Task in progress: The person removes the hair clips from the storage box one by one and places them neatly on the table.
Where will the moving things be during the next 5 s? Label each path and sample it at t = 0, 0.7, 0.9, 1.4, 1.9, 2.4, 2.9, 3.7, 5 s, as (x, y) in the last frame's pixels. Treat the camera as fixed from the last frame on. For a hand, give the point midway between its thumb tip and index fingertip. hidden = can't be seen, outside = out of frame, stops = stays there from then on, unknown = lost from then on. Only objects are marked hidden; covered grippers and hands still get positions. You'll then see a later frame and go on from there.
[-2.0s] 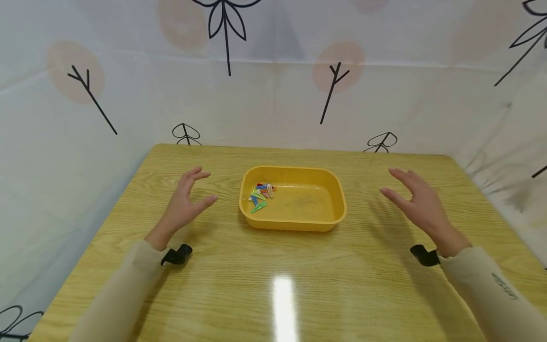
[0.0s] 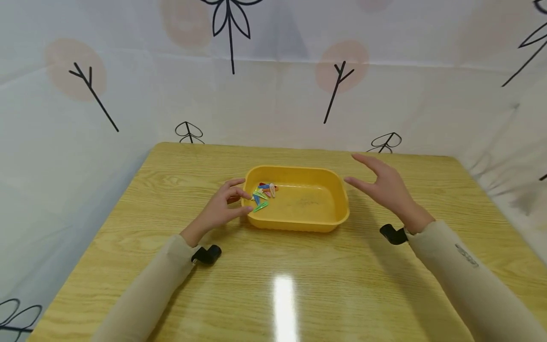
right hand: (358, 167) (336, 159) (331, 157) (318, 156) (302, 163) (292, 168) (284, 177) (280, 190) (282, 191)

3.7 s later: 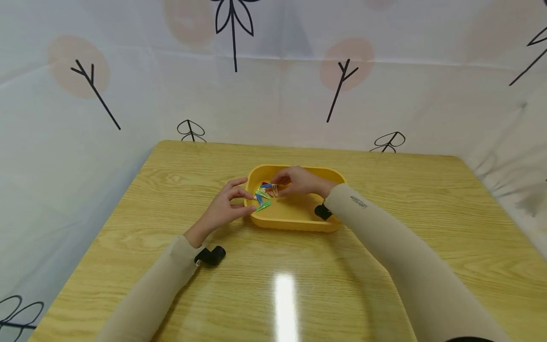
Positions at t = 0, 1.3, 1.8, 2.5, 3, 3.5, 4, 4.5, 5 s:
white hair clip: (274, 190) (275, 188) (277, 181) (279, 173) (291, 170) (301, 170) (313, 169) (324, 170) (334, 170)
right hand: (283, 190) (285, 190) (284, 183) (285, 175) (296, 171) (306, 170) (318, 169) (329, 171) (339, 170)

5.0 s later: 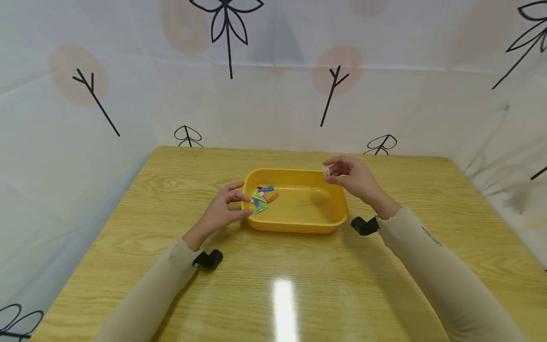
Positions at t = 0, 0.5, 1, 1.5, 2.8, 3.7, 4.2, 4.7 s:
white hair clip: (327, 172) (336, 175) (343, 178) (349, 184) (357, 200) stops
right hand: (332, 172) (342, 175) (351, 178) (358, 180) (365, 196) (365, 197) (368, 187) (362, 181)

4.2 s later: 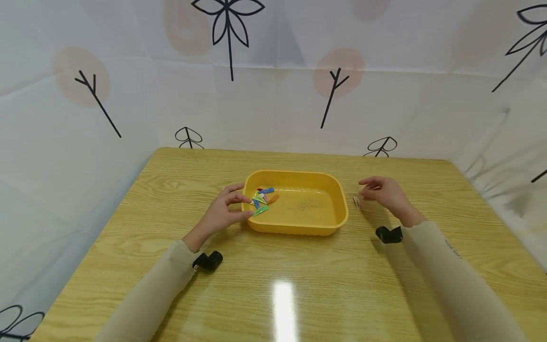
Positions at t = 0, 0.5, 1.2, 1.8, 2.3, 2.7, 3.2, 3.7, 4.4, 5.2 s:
right hand: (368, 189) (363, 182) (353, 173) (332, 169) (311, 172) (300, 176) (289, 186) (284, 196) (278, 203) (286, 205)

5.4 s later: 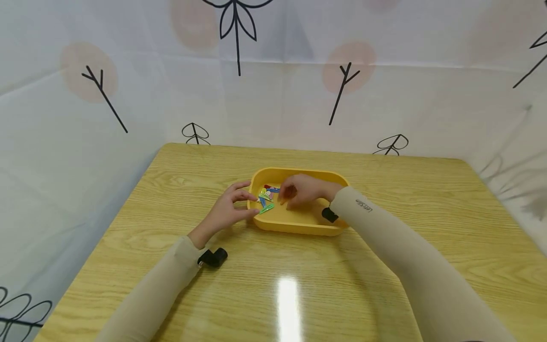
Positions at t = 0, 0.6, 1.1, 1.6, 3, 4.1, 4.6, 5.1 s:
orange hair clip: (283, 200) (285, 200) (285, 196) (285, 196) (295, 170) (328, 165) (346, 171) (357, 177)
right hand: (291, 204) (294, 201) (292, 201) (294, 198) (300, 171) (334, 167) (351, 171) (361, 179)

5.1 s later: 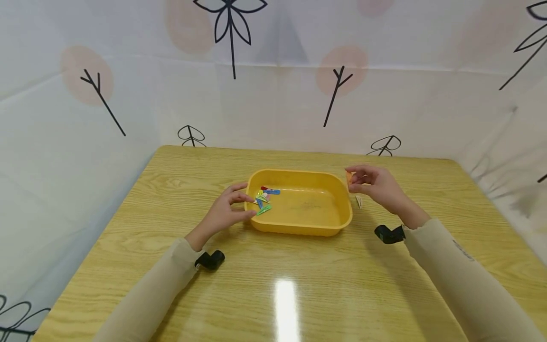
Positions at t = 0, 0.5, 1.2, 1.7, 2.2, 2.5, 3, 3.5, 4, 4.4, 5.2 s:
orange hair clip: (350, 178) (359, 185) (372, 194) (372, 201) (369, 201) stops
right hand: (355, 180) (366, 185) (378, 192) (379, 200) (377, 201) (376, 200) (375, 200) (375, 199) (378, 191) (375, 186) (356, 174)

